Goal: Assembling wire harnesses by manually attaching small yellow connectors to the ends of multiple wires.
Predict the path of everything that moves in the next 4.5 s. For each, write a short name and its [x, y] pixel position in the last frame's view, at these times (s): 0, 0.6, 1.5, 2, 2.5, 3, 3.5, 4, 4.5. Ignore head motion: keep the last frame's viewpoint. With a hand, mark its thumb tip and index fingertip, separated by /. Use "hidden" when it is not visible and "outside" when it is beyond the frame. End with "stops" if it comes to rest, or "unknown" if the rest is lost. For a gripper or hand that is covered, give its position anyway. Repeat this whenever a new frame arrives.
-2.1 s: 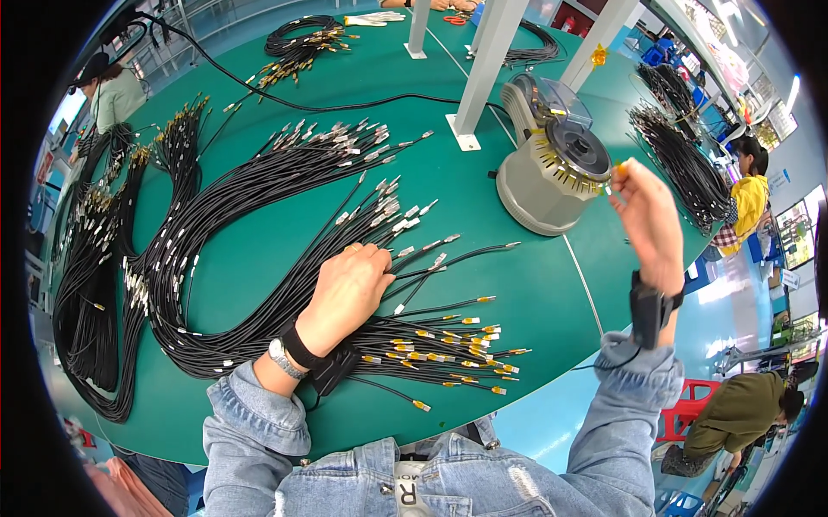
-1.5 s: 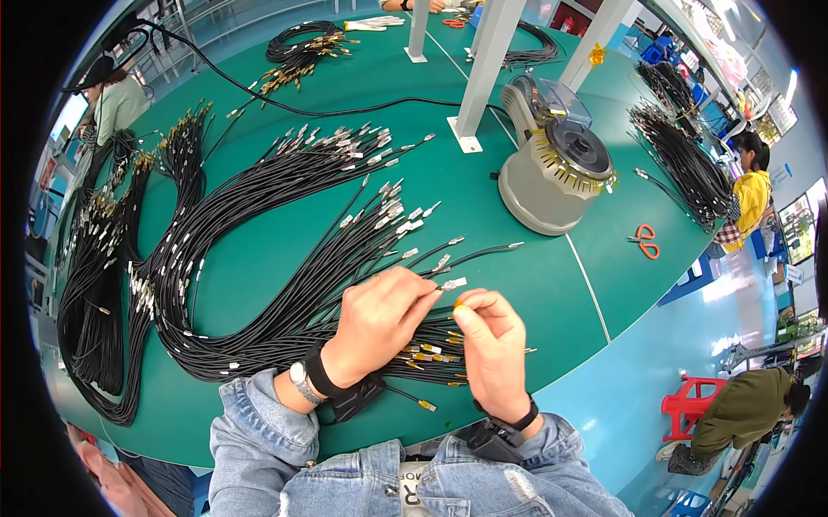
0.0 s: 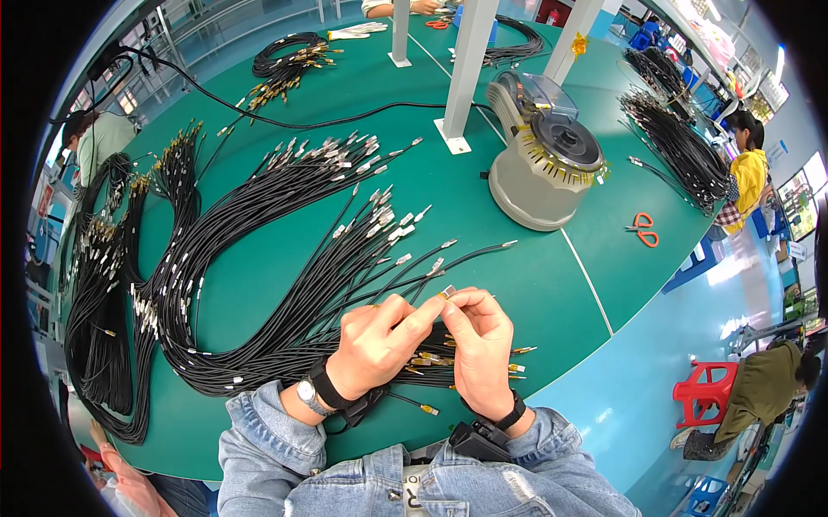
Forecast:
black cable with metal connector: [435, 304] [427, 306] [426, 300] [428, 302] [428, 305] [427, 314] [448, 316] hidden hidden
black cable with metal connector: [489, 248] [489, 248] [489, 248] [489, 248] [489, 248] [489, 248] [489, 248] [489, 248] [503, 234]
small yellow tape piece: hidden hidden hidden hidden hidden hidden hidden [605, 171] [592, 216]
left hand: [419, 316]/[437, 298] [427, 312]/[430, 288] [423, 303]/[430, 290] [419, 305]/[421, 298] [425, 309]/[423, 308] [425, 312]/[426, 333] [427, 323]/[433, 316] [407, 294]/[405, 285] [410, 295]/[403, 286]
right hand: [444, 308]/[450, 305] [444, 310]/[446, 305] [442, 309]/[441, 300] [442, 308]/[443, 303] [441, 308]/[442, 304] [436, 314]/[429, 307] [606, 193]/[598, 187] [614, 155]/[611, 160] [603, 219]/[598, 224]

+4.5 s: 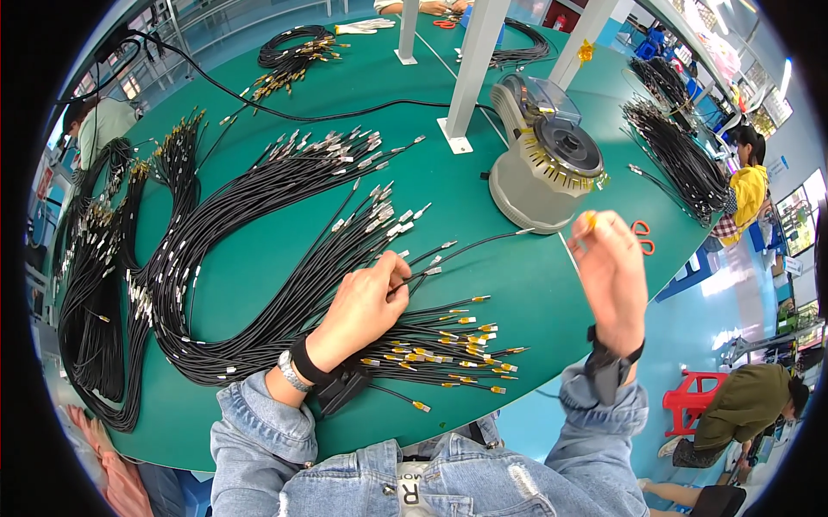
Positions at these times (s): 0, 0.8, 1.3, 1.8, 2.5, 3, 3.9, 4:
black cable with metal connector: [502, 235] [516, 298] [493, 308] [496, 310] [495, 309] [489, 311] [483, 319] [482, 318]
small yellow tape piece: [591, 221] [531, 309] [493, 303] [498, 303] [496, 304] [492, 308] [486, 313] [485, 311]
left hand: [407, 291]/[400, 282] [496, 300]/[496, 300] [476, 312]/[479, 305] [477, 311]/[490, 302] [477, 312]/[492, 293] [478, 316]/[485, 302] [470, 321]/[468, 321] [469, 322]/[468, 323]
right hand: [602, 225]/[597, 229] [530, 322]/[535, 321] [496, 317]/[501, 316] [497, 318]/[502, 316] [496, 319]/[497, 315] [494, 318]/[493, 314] [488, 320]/[487, 314] [487, 319]/[485, 314]

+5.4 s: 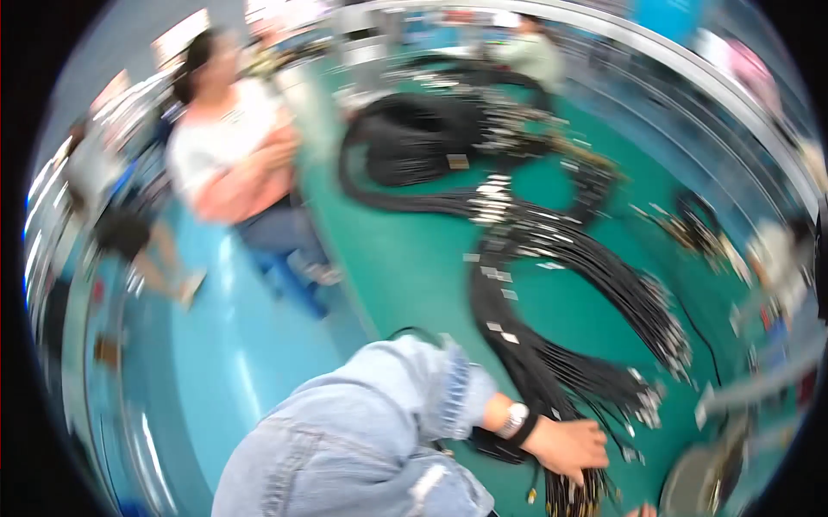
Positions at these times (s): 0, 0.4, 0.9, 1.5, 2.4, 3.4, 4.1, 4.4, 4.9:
small yellow tape piece: hidden hidden hidden hidden hidden [728, 509] [615, 475] stops
left hand: [569, 485]/[594, 461] [567, 463]/[595, 435] [540, 440]/[571, 411] [526, 426]/[555, 402] [608, 452]/[615, 443] [610, 468]/[612, 461] stops
right hand: [644, 511]/[647, 506] [642, 499]/[643, 504] [637, 488]/[640, 494] [615, 483]/[619, 481] outside [722, 516]/[720, 515] [607, 483]/[609, 482] stops

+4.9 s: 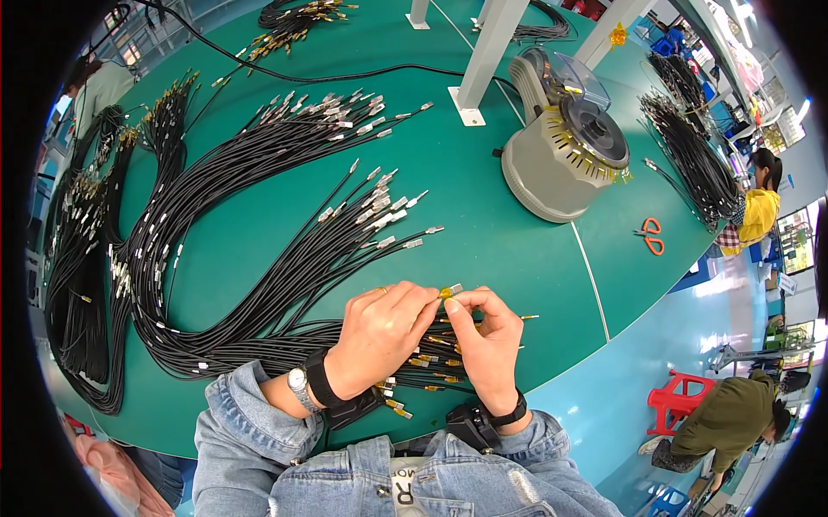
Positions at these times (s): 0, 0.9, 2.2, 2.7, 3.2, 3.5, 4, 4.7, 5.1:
left hand: [432, 306]/[430, 298] [432, 305]/[430, 299] [440, 304]/[439, 293] [430, 296]/[422, 291] [433, 299]/[428, 301] [435, 301]/[431, 309] [431, 307]/[430, 324] [431, 309]/[431, 299] [413, 293]/[412, 281]
right hand: [446, 307]/[450, 303] [448, 304]/[452, 303] [447, 307]/[449, 299] [445, 303]/[447, 292] [447, 304]/[448, 300] [447, 304]/[449, 301] [446, 304]/[443, 293] [594, 231]/[586, 223] [630, 166]/[626, 170]

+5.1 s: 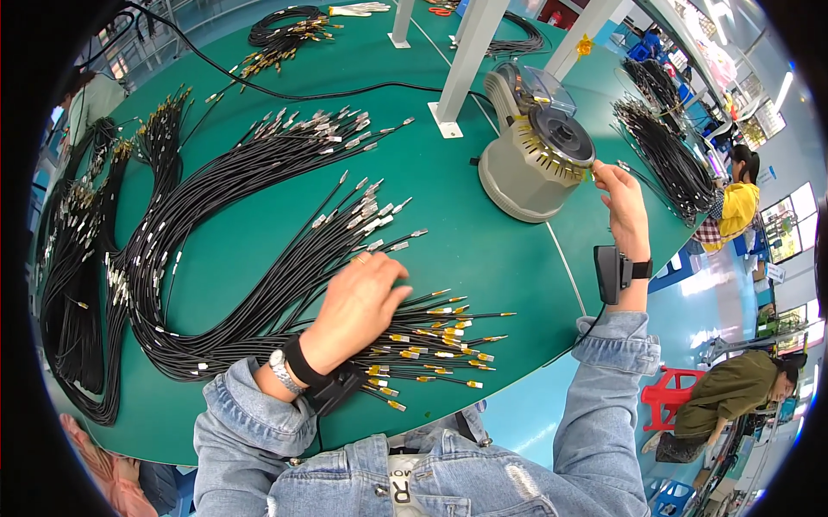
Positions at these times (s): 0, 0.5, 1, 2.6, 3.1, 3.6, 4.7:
black cable with metal connector: hidden hidden [358, 253] [444, 285] stops
small yellow tape piece: [593, 168] [601, 182] [470, 286] [453, 281] [457, 279] [457, 281] [451, 280]
left hand: [401, 290]/[400, 279] [359, 263]/[354, 256] [359, 261]/[351, 261] [435, 290]/[438, 279] [432, 295]/[448, 280] [430, 297]/[454, 279] unknown
right hand: [598, 166]/[594, 170] [611, 182]/[600, 184] [479, 286]/[475, 292] [459, 290]/[459, 287] [460, 290]/[459, 287] [460, 291]/[459, 291] [454, 300]/[455, 299]

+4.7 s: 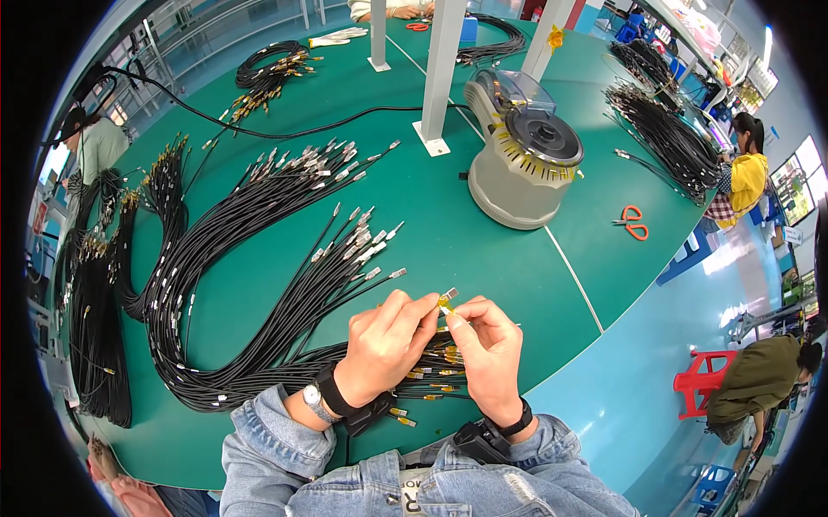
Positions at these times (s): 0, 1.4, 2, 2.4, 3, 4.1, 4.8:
black cable with metal connector: [383, 279] [383, 279] [383, 279] [383, 279] [383, 279] [385, 287] [386, 310]
small yellow tape piece: [444, 301] [442, 307] [441, 317] [443, 311] [455, 316] hidden hidden
small yellow tape piece: hidden hidden hidden hidden [581, 172] [441, 303] [406, 307]
right hand: [449, 320]/[450, 319] [445, 318]/[445, 315] [444, 320]/[443, 316] [456, 302]/[446, 304] [589, 171]/[583, 174] [450, 311]/[448, 313] [409, 321]/[412, 318]

